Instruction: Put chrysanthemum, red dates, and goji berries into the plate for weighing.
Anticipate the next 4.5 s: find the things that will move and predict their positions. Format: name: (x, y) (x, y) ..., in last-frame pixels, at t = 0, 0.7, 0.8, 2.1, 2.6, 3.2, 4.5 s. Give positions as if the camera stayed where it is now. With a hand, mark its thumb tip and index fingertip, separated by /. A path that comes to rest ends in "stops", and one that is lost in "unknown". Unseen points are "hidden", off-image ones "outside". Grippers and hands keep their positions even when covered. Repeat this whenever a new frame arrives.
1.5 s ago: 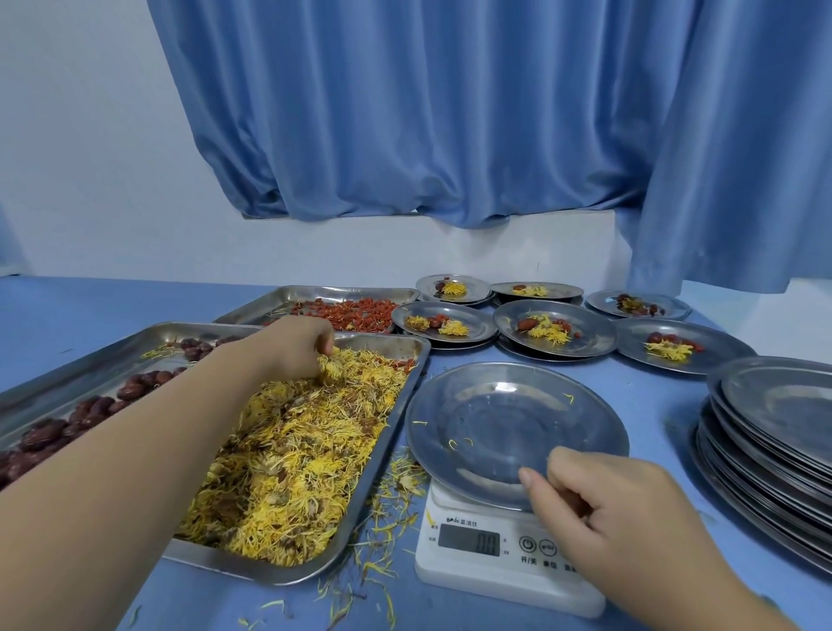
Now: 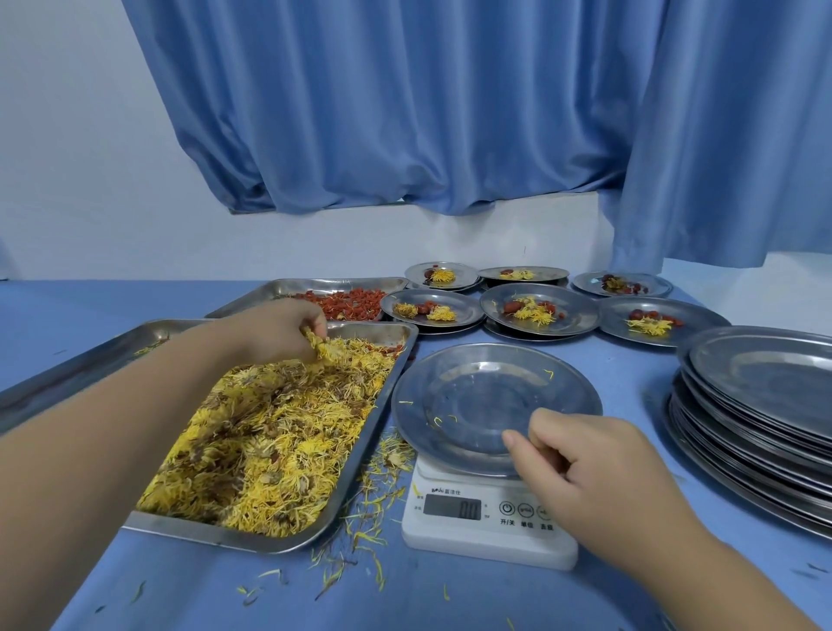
bunch of yellow chrysanthemum flowers: (318, 343) (481, 366) (490, 373) (472, 397) (454, 378) (463, 389) (463, 389)
left hand: (315, 360)/(321, 343) (487, 379)/(485, 359) (498, 395)/(496, 366) (444, 396)/(455, 372) (419, 346)/(428, 335) (425, 331)/(426, 337) (164, 377)/(196, 364)
right hand: (511, 441)/(567, 473) (545, 412)/(607, 452) (550, 409)/(613, 449) (511, 433)/(567, 473) (519, 427)/(585, 468) (519, 424)/(555, 458) (309, 449)/(324, 459)

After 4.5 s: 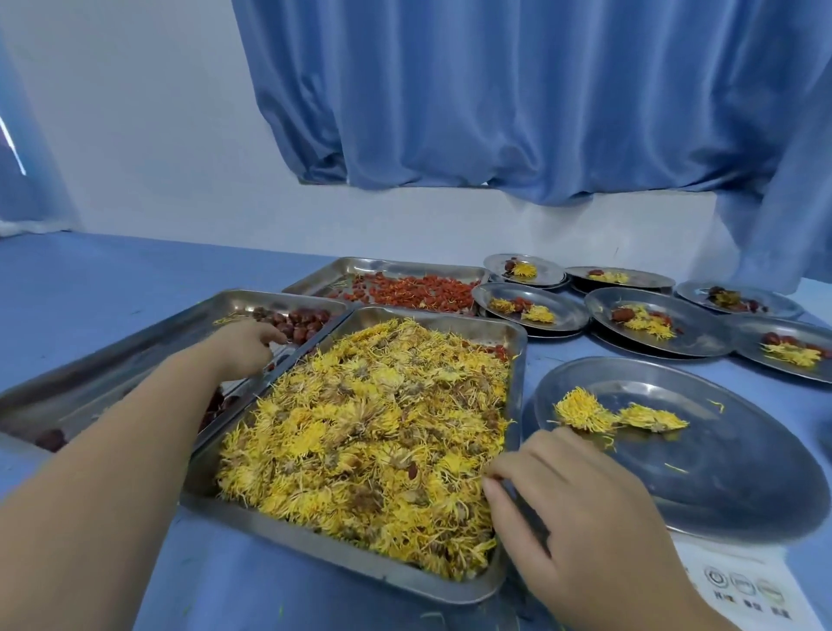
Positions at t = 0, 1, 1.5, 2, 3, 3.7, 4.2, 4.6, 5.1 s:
pinch of red goji berries: hidden hidden hidden hidden hidden hidden (457, 278) (544, 264) (717, 400)
left hand: (258, 355)/(285, 343) (370, 330)/(389, 321) (639, 433)/(684, 419) (594, 352)/(623, 344) (447, 311)/(447, 318) (445, 298)/(448, 290) (448, 282)/(454, 275) (539, 268)/(545, 249) (705, 405)/(740, 393)
right hand: (489, 478)/(492, 487) (606, 429)/(593, 459) (798, 386)/(785, 431) (729, 286)/(708, 349) (612, 299)/(628, 325) (634, 286)/(647, 313) (650, 277)/(661, 305) (713, 234)/(721, 270) outside

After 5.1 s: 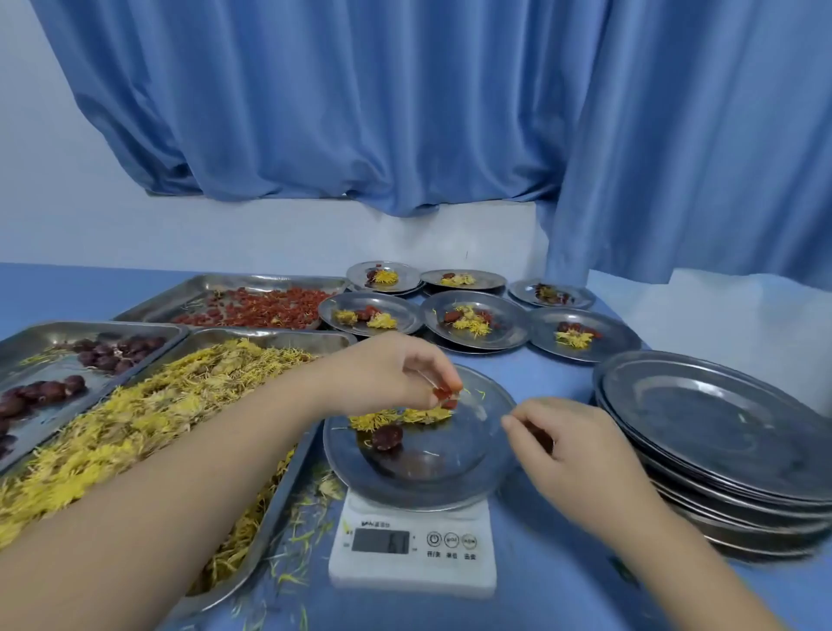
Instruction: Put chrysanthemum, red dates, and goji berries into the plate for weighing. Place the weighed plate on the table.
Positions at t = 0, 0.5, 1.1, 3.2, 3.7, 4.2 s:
round steel plate: (421, 436) (421, 436) (421, 436) (568, 314) (544, 322) (498, 337)
bunch of yellow chrysanthemum flowers: (399, 418) (399, 418) (399, 418) (553, 307) (532, 314) (491, 329)
dried red date: (386, 437) hidden hidden (530, 307) (510, 315) (473, 330)
pinch of red goji berries: (445, 396) (456, 447) (456, 447) (500, 329) (492, 335) (481, 342)
left hand: (438, 401)/(460, 388) (433, 413)/(450, 398) (441, 411)/(457, 402) (325, 357)/(353, 343) (330, 357)/(359, 341) (339, 361)/(370, 346)
right hand: (506, 418)/(520, 447) (526, 423)/(534, 450) (518, 424)/(526, 450) (556, 328)/(560, 340) unknown

